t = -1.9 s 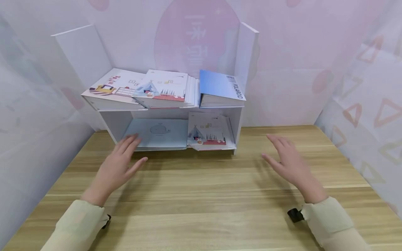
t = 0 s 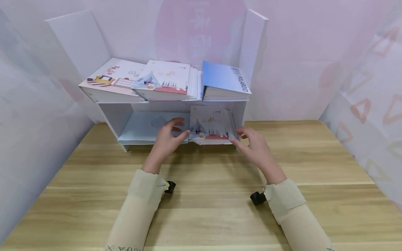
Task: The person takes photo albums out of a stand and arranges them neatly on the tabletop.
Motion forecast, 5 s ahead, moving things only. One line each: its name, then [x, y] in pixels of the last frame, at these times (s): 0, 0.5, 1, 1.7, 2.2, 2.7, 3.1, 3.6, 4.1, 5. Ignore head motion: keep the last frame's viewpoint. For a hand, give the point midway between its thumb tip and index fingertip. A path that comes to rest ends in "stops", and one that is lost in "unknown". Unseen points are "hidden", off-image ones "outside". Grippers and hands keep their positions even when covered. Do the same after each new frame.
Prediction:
white photo album with tent illustration: [212, 125] [212, 124] [212, 124] [212, 125] [213, 126] [214, 126] [215, 127] [215, 128] [216, 129] [217, 133]
left hand: [183, 126] [185, 129] [187, 130] [189, 131] [188, 133] [190, 136] [191, 135] [193, 136] [193, 136] [194, 140]
right hand: [228, 136] [225, 137] [224, 137] [226, 138] [228, 138] [228, 139] [228, 139] [229, 142] [230, 143] [231, 146]

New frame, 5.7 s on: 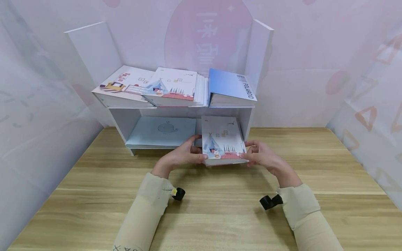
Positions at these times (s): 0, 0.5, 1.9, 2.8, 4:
white photo album with tent illustration: [223, 139] [223, 138] [214, 137] [197, 141] [177, 151]
left hand: [199, 145] [199, 144] [188, 144] [171, 149] [149, 158]
right hand: [237, 150] [237, 150] [229, 148] [213, 153] [191, 167]

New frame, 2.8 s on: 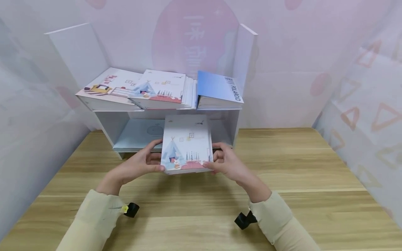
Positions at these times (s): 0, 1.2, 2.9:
white photo album with tent illustration: [187, 143] [166, 154] [108, 175]
left hand: [160, 152] [137, 161] unknown
right hand: [202, 155] [180, 169] [130, 192]

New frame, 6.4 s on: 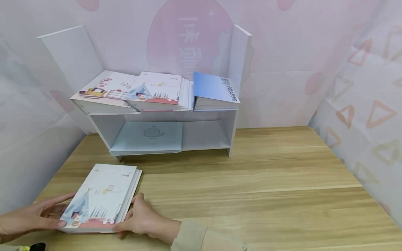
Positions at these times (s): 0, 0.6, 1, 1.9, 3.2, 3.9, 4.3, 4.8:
right hand: [116, 214] [121, 214] [118, 210] [144, 161] [178, 140] [174, 143] stops

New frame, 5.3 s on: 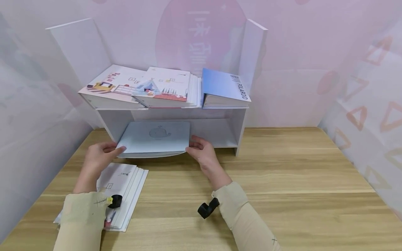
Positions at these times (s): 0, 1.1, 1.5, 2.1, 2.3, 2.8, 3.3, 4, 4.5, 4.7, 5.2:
light blue photo album with whale drawing: [156, 137] [156, 140] [157, 140] [158, 139] [158, 138] [159, 135] [161, 134] [163, 133] [162, 136] [162, 139] [163, 143]
left hand: [118, 145] [121, 150] [121, 149] [122, 148] [121, 146] [121, 144] [123, 144] [125, 144] [125, 148] [125, 151] [126, 155]
right hand: [184, 143] [183, 147] [185, 148] [184, 146] [184, 146] [186, 144] [187, 142] [191, 141] [190, 143] [189, 145] [191, 149]

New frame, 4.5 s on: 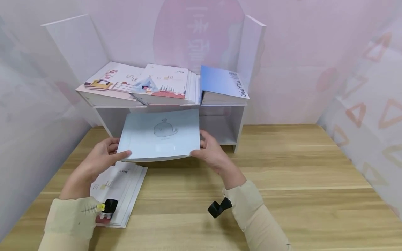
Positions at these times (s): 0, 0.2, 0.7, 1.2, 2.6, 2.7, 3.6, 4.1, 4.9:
light blue photo album with whale drawing: [160, 134] [161, 137] [162, 141] [166, 145] [171, 161] [171, 162] [173, 173] [170, 177] [170, 181]
left hand: [123, 146] [124, 149] [125, 153] [127, 157] [132, 172] [132, 173] [132, 183] [130, 187] [129, 188]
right hand: [188, 141] [188, 143] [189, 147] [192, 153] [198, 171] [198, 172] [200, 183] [197, 187] [196, 189]

